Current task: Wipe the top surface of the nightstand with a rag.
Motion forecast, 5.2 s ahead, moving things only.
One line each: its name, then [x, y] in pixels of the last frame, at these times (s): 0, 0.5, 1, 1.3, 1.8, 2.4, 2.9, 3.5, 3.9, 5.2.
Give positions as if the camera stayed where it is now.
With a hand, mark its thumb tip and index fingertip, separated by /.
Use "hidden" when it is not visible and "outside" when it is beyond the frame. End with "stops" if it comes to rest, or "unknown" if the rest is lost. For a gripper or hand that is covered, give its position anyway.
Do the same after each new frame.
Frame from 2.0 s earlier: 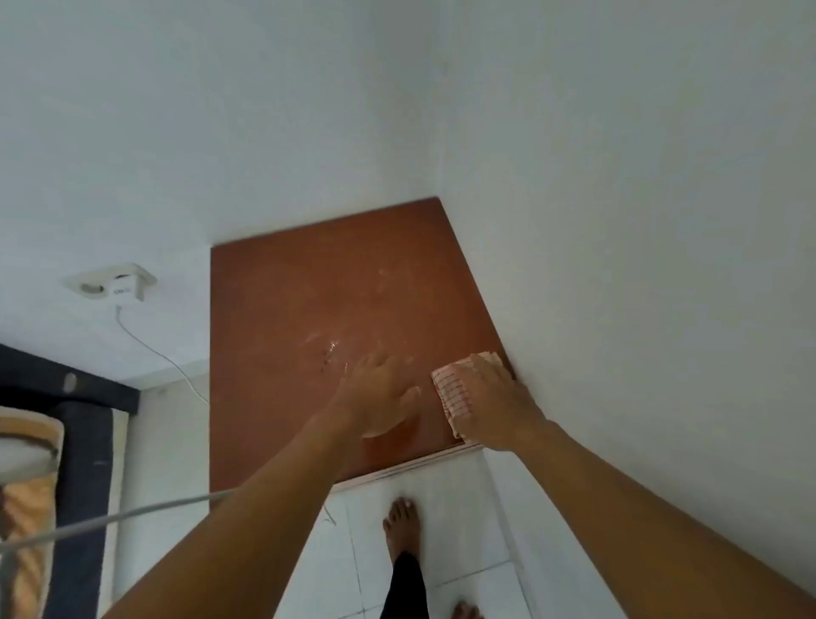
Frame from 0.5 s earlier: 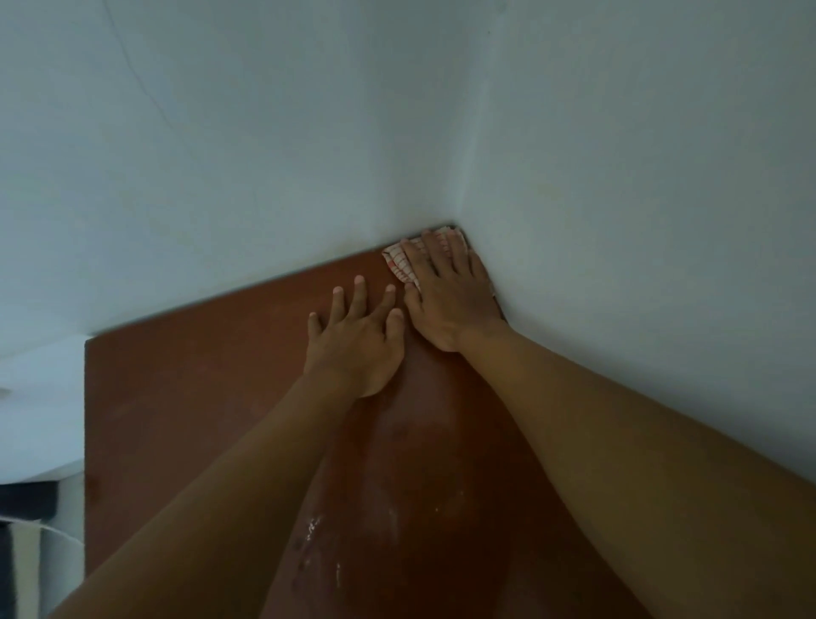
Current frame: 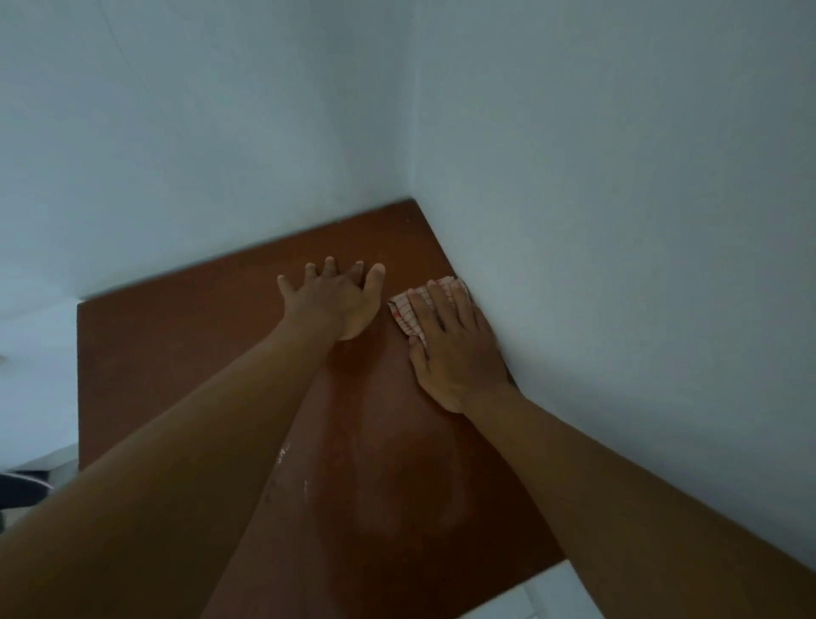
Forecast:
red and white checkered rag: [423, 306] [489, 451] outside [444, 388] [327, 241] [352, 280] [413, 436] outside [343, 380] [313, 381]
left hand: [379, 268]/[360, 258] [438, 405]/[409, 367] [433, 410]/[396, 376] [348, 355]/[328, 329] [301, 310]/[296, 277] [301, 308]/[301, 281] [328, 392]/[322, 356] [313, 487]/[301, 432] [250, 388]/[246, 348] [256, 361]/[253, 335]
right hand: [417, 339]/[420, 295] [496, 504]/[488, 441] outside [459, 417]/[442, 359] [322, 259]/[325, 233] [327, 310]/[331, 273] [389, 481]/[386, 424] outside [366, 387]/[332, 343] [285, 418]/[282, 370]

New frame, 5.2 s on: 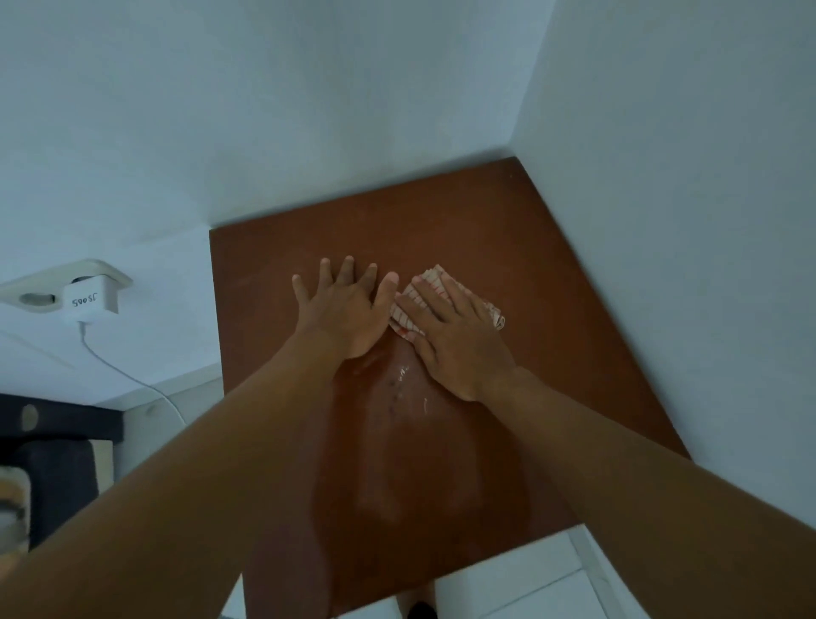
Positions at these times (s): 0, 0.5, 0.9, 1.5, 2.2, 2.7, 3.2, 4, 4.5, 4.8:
red and white checkered rag: [436, 301] [502, 468] [605, 612] [372, 282] [323, 216] [345, 282] [398, 478] [428, 555] [247, 224] [257, 231]
left hand: [391, 277]/[373, 263] [437, 436]/[414, 398] [435, 489]/[415, 438] [322, 323]/[319, 301] [285, 291]/[296, 266] [298, 299]/[297, 281] [327, 473]/[323, 429] [264, 508]/[267, 450] [210, 277]/[221, 259] [226, 262]/[236, 240]
right hand: [414, 331]/[404, 293] [503, 518]/[463, 476] outside/[589, 605] [381, 290]/[353, 263] [312, 235]/[314, 203] [333, 315]/[329, 277] [393, 520]/[375, 467] [456, 575]/[428, 522] [261, 230]/[249, 210] [255, 243]/[249, 222]

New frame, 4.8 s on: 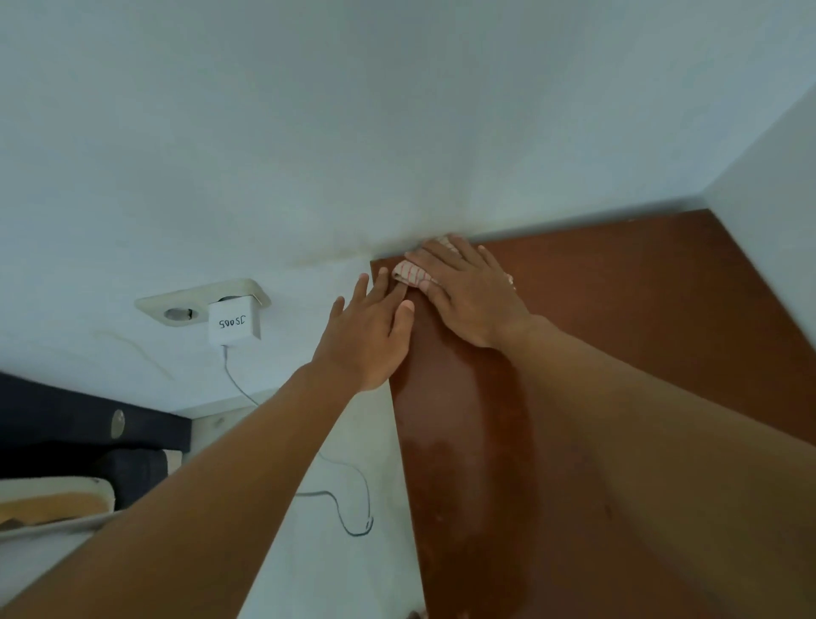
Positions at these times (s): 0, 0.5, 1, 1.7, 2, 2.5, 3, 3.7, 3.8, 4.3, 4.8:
red and white checkered rag: [427, 265] [458, 308] [524, 491] outside outside [399, 290] [431, 288] [431, 297] [435, 316] [462, 422] [498, 591]
left hand: [405, 302]/[405, 273] [413, 302]/[405, 282] [464, 462]/[436, 414] outside/[478, 583] outside/[472, 523] [372, 358]/[361, 330] [427, 278]/[402, 248] [447, 304]/[407, 269] [451, 323]/[412, 287] [484, 436]/[433, 385] [531, 616]/[468, 538]
right hand: [428, 280]/[416, 253] [444, 343]/[433, 304] [510, 541]/[489, 473] outside outside [424, 297]/[399, 264] [513, 280]/[498, 251] [520, 300]/[508, 265] [520, 299]/[508, 265] [546, 387]/[523, 349] [583, 544]/[555, 485]

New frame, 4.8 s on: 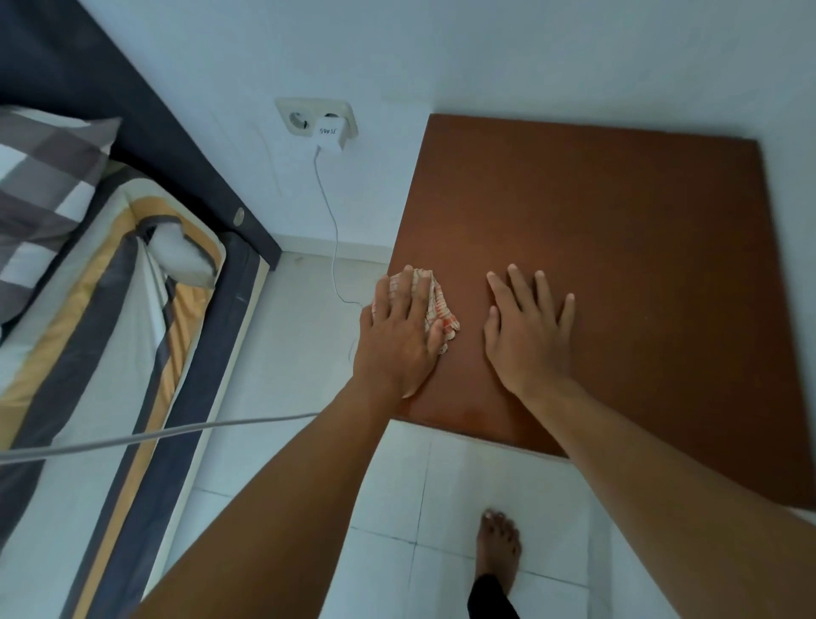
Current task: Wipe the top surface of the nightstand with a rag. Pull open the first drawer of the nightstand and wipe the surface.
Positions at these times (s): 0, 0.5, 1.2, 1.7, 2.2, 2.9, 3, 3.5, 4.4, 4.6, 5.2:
red and white checkered rag: [426, 308] [361, 504] [522, 536] [601, 548] [565, 527] [564, 523] [565, 523] [564, 520] [564, 513] [563, 511] [567, 527]
wooden drawer with a lock: [557, 459] [557, 459] [557, 459] [557, 459] [557, 459] [557, 459] [557, 459] [557, 459] [557, 459] [553, 462] [556, 493]
left hand: [438, 322]/[421, 277] [324, 512]/[345, 477] [555, 612]/[501, 525] [435, 507]/[421, 441] [415, 489]/[407, 424] [434, 484]/[405, 411] [434, 488]/[399, 416] [435, 481]/[402, 412] [422, 462]/[403, 399] [418, 465]/[403, 401] [419, 461]/[410, 394]
right hand: [495, 310]/[496, 278] [483, 369]/[490, 328] [513, 501]/[480, 501] [577, 536]/[587, 533] [540, 520]/[579, 461] [536, 520]/[573, 460] [534, 518]/[573, 459] [542, 522]/[573, 463] [539, 526]/[569, 467] [535, 522]/[572, 464] [523, 513]/[585, 450]

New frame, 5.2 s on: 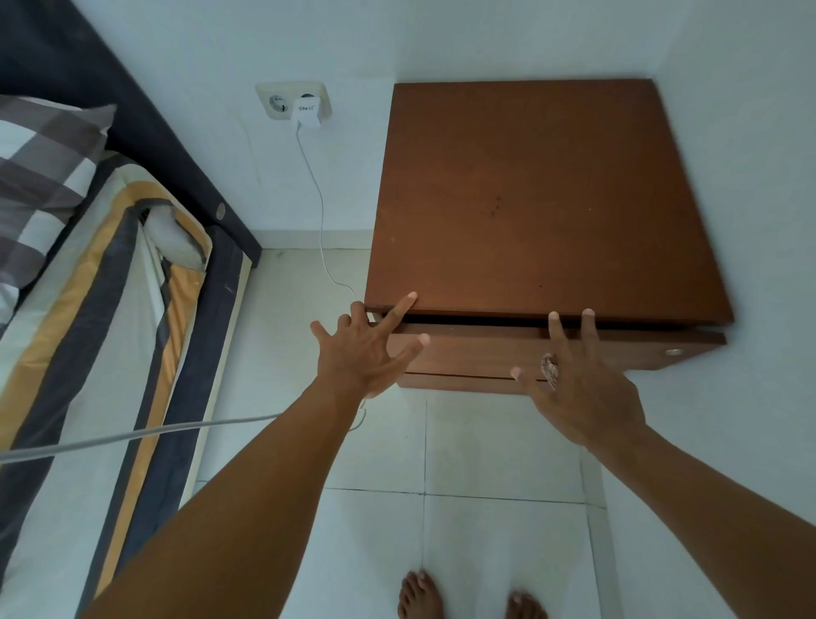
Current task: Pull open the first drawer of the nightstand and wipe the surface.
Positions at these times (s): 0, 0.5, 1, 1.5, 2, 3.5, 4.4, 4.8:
red and white checkered rag: [551, 370] [567, 363] [432, 339] [413, 362] [416, 366] [585, 364] [523, 349] [685, 328]
left hand: [424, 334]/[409, 289] [431, 333]/[418, 292] [372, 368]/[375, 325] [376, 366]/[381, 331] [384, 372]/[389, 333] [439, 365]/[415, 324] [427, 383]/[410, 336] [425, 389]/[407, 336]
right hand: [514, 365]/[556, 311] [529, 358]/[557, 315] [428, 333]/[419, 299] [417, 352]/[414, 321] [420, 359]/[414, 324] [578, 340]/[587, 321] [517, 358]/[534, 334] [690, 341]/[694, 329]

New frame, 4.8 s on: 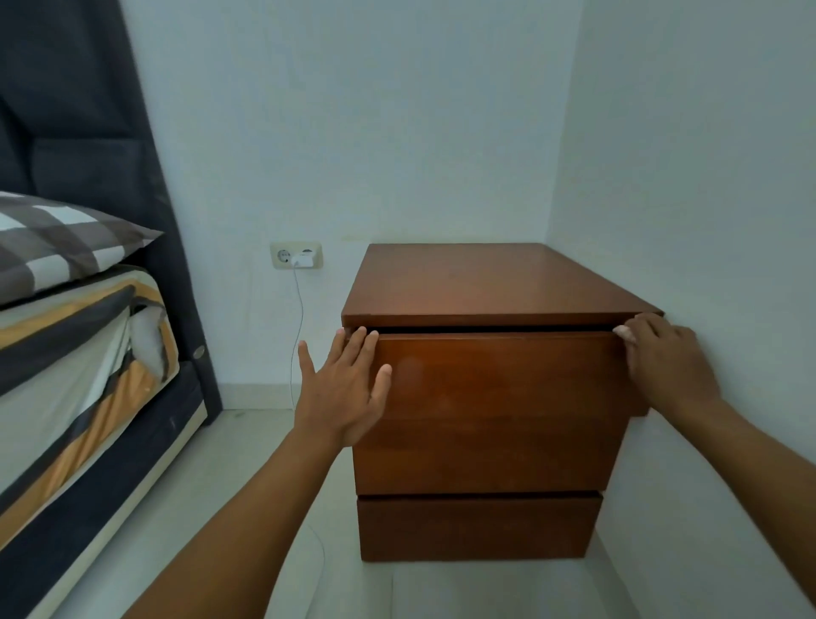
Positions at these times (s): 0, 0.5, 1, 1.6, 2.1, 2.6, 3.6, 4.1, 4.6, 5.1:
red and white checkered rag: [625, 333] [397, 346] [589, 337] [449, 348] [554, 347] [638, 344] [468, 374] [624, 378] [462, 387] [591, 404]
left hand: [388, 364]/[372, 326] [375, 368]/[370, 327] [380, 372]/[372, 329] [390, 368]/[373, 328] [394, 372]/[373, 331] [400, 373]/[373, 330] [404, 381]/[373, 335] [408, 380]/[373, 335] stops
right hand: [631, 335]/[635, 339] [410, 348]/[398, 325] [592, 343]/[590, 334] [423, 366]/[431, 324] [559, 354]/[577, 317] [647, 368]/[658, 337] [431, 409]/[460, 364] [590, 403]/[636, 371] [468, 424]/[466, 380] [568, 425]/[611, 392]

